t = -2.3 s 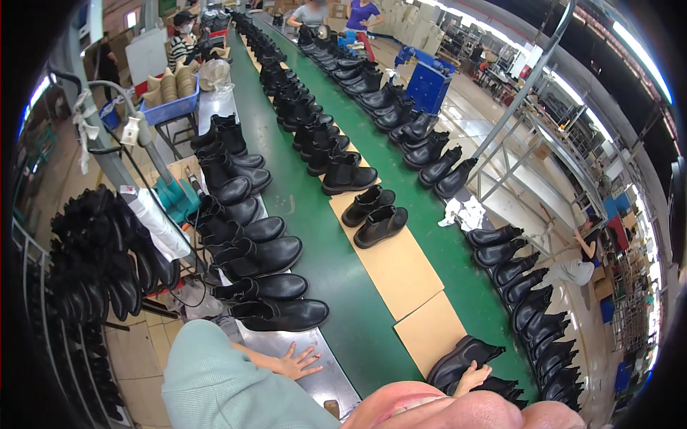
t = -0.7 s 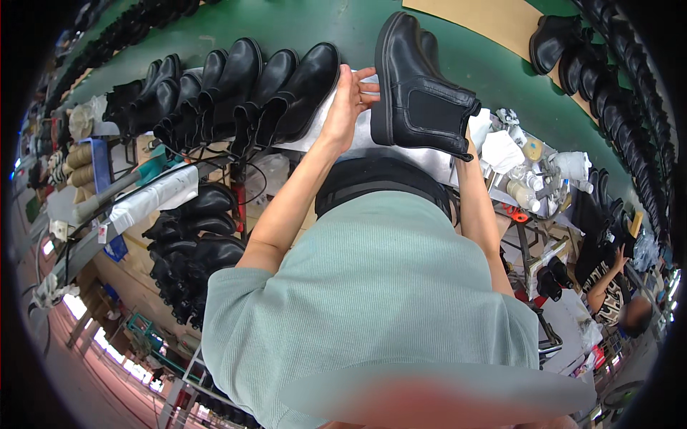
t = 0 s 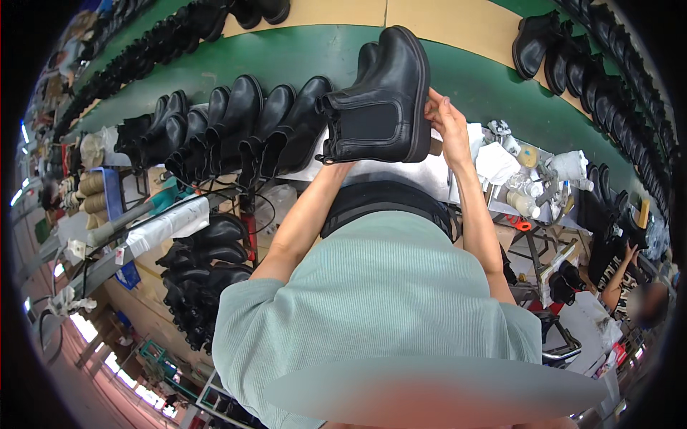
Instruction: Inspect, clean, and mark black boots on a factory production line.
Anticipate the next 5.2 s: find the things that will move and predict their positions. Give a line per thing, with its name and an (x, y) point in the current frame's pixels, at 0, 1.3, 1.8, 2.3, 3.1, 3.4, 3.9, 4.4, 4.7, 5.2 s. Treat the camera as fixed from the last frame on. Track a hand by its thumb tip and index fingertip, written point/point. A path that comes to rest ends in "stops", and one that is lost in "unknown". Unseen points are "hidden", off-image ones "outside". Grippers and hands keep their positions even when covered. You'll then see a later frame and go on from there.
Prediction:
black ankle boot: (367, 60) (373, 71) (316, 87) (377, 107) (391, 138) (398, 140) (404, 131) (441, 173) (422, 169) (414, 182)
black ankle boot: (381, 107) (416, 66) (412, 91) stops
black marker pen: hidden hidden hidden hidden hidden hidden hidden (519, 152) (476, 172) (464, 202)
small white cloth wad: (499, 129) (499, 129) (499, 129) (499, 129) (496, 127) (498, 129) (526, 98) (520, 96) (435, 102) (419, 111)
left hand: (350, 97)/(379, 95) (347, 78)/(368, 89) (288, 111)/(322, 90) (342, 112)/(341, 82) (366, 120)/(367, 108) (388, 111)/(389, 100) (394, 100)/(388, 87) (457, 138)/(440, 98) (439, 130)/(414, 97) (447, 124)/(404, 103)
right hand: (444, 99)/(429, 92) (441, 80)/(429, 88) (421, 156)/(420, 150) (451, 168)/(456, 166) (477, 168)/(486, 163) (481, 178)/(496, 172) (511, 159)/(515, 156) (515, 174)/(514, 170) (471, 184)/(484, 162) (462, 225)/(475, 203)

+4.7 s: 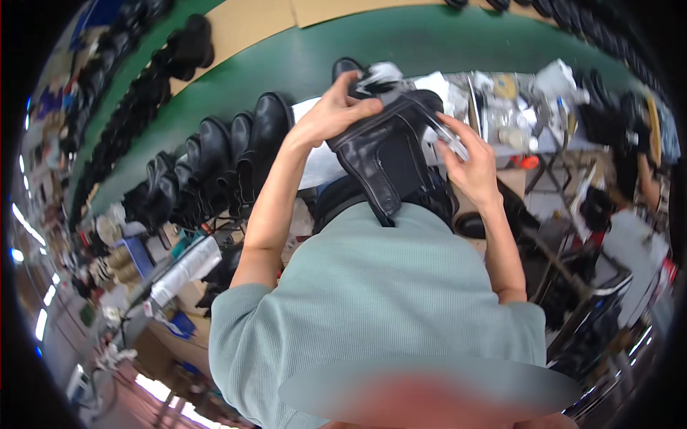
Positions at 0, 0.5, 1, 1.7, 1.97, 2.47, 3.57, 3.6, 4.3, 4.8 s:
black ankle boot: (386, 148) (385, 163) (387, 160) (386, 161) (385, 160) (386, 160) (386, 160) (386, 161) (382, 159) (381, 157)
black marker pen: (442, 131) (443, 166) (435, 158) (437, 155) (436, 156) (436, 155) (440, 156) (441, 157) (442, 170) (445, 178)
small white cloth wad: (380, 76) (370, 91) (372, 90) (372, 92) (372, 92) (372, 93) (374, 92) (374, 93) (368, 93) (365, 92)
left hand: (384, 104)/(357, 80) (390, 95)/(352, 89) (396, 92)/(357, 93) (398, 95)/(361, 96) (397, 92)/(363, 97) (396, 95)/(363, 97) (400, 96)/(361, 96) (400, 96)/(361, 96) (391, 96)/(352, 91) unknown
right hand: (441, 146)/(446, 118) (449, 190)/(453, 164) (445, 188)/(447, 162) (456, 180)/(449, 160) (455, 183)/(449, 163) (456, 182)/(450, 162) (462, 181)/(455, 164) (462, 182)/(455, 165) (463, 197)/(457, 179) (467, 206)/(461, 187)

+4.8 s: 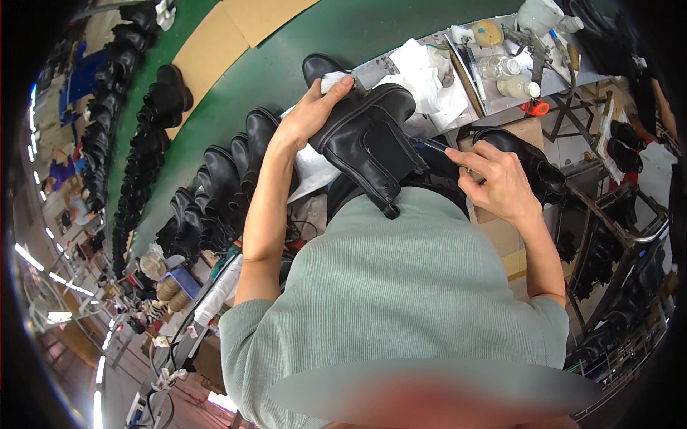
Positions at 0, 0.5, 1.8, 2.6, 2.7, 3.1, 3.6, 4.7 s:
black ankle boot: (368, 141) (367, 140) (306, 56) (218, 90) (222, 91) (244, 81) (224, 104) (299, 147)
black marker pen: (435, 146) (444, 159) (481, 50) hidden hidden hidden hidden hidden
small white cloth wad: (334, 81) (331, 81) (460, 7) (449, 40) stops
brown rubber cleaning block: hidden hidden hidden (379, 96) (379, 96) (379, 96) (379, 96) (304, 139)
right hand: (468, 171)/(454, 152) (480, 186)/(464, 165) (485, 75)/(492, 54) (426, 105)/(410, 86) (424, 101)/(411, 80) (261, 140)/(233, 102) (348, 73)/(339, 61) (306, 127)/(296, 110)

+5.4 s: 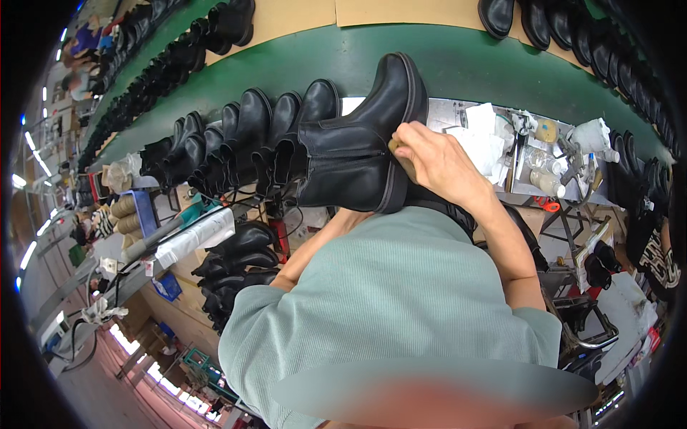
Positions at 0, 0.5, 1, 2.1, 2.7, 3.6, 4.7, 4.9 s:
black ankle boot: (363, 143) (362, 143) (347, 134) (363, 67) (360, 70) (369, 49) (377, 95) (374, 85)
black ankle boot: (401, 137) (401, 137) (401, 137) (411, 65) (433, 63) (471, 47) (417, 101) (410, 96)
brown rubber cleaning block: (401, 153) (404, 155) (449, 139) (457, 155) stops
left hand: (369, 158)/(388, 156) (370, 157)/(389, 155) (363, 149)/(382, 143) (331, 86)/(369, 81) (331, 88)/(365, 83) (333, 87)/(358, 74) (404, 123)/(393, 124) (385, 108)/(380, 111)
right hand: (404, 150)/(406, 142) (409, 155)/(410, 143) (446, 126)/(449, 117) (443, 76)/(423, 81) (465, 77)/(440, 76) (506, 98)/(473, 77) (455, 134)/(452, 115) (453, 130)/(452, 110)

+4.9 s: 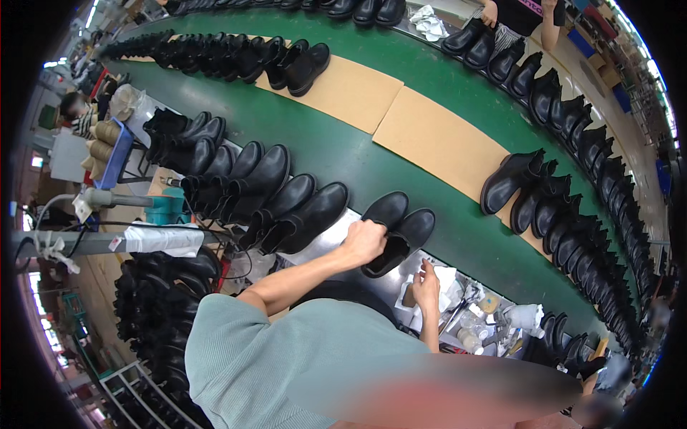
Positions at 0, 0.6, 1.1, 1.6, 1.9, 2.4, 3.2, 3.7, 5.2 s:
black ankle boot: (382, 213) (329, 71) stops
black ankle boot: (404, 240) (343, 90) (340, 83) stops
black ankle boot: (464, 38) (464, 38) (464, 38) (464, 38) (465, 45) (475, 100) (468, 141) (471, 148) (469, 163)
black ankle boot: (481, 50) (481, 50) (481, 50) (481, 50) (474, 65) (484, 72) (463, 111) (463, 119) (448, 136)
left hand: (380, 238)/(374, 237) (325, 82)/(316, 80) (396, 73)/(396, 56) (430, 96)/(426, 86) (432, 97)/(427, 86) (459, 102)/(459, 74) (465, 167)/(446, 119) (464, 175)/(455, 131) (442, 158)/(435, 140)
right hand: (418, 275)/(425, 260) (499, 184)/(492, 143) (538, 95)/(548, 86) (470, 24)/(485, 24) (483, 42)/(491, 46) (487, 118)/(495, 109) (509, 131)/(487, 103) (505, 125)/(483, 103) (489, 120)/(470, 111)

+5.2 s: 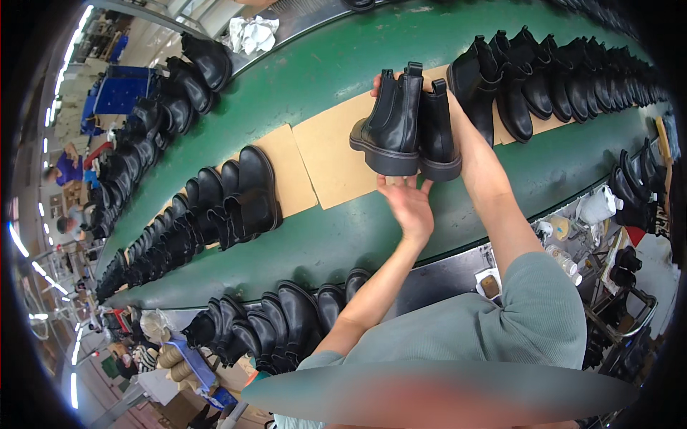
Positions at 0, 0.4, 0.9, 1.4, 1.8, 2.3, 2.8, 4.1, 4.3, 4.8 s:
black ankle boot: (438, 134) (422, 100) (410, 91) (347, 151) (350, 161) (346, 173) (343, 158) (324, 150) stops
black ankle boot: (391, 127) (380, 101) (370, 92) (369, 115) stops
black ankle boot: outside outside outside outside outside outside (393, 5) (416, 37) (423, 36) (454, 50)
black ankle boot: outside outside outside outside outside outside outside (365, 40) (360, 36) (397, 57)
left hand: (412, 180)/(384, 154) (355, 124)/(384, 112) (332, 118)/(366, 109) (279, 122)/(292, 121) (289, 144)/(298, 136) (289, 146)/(299, 136) (294, 139)/(298, 135) (388, 65)/(353, 58) (385, 70)/(348, 73) (439, 105)/(378, 97)
right hand: (413, 74)/(383, 78) (390, 58)/(372, 66) (380, 58)/(372, 64) (320, 78)/(325, 55) outside outside outside (428, 5)/(398, 1) (433, 8)/(405, 12) (452, 15)/(421, 25)

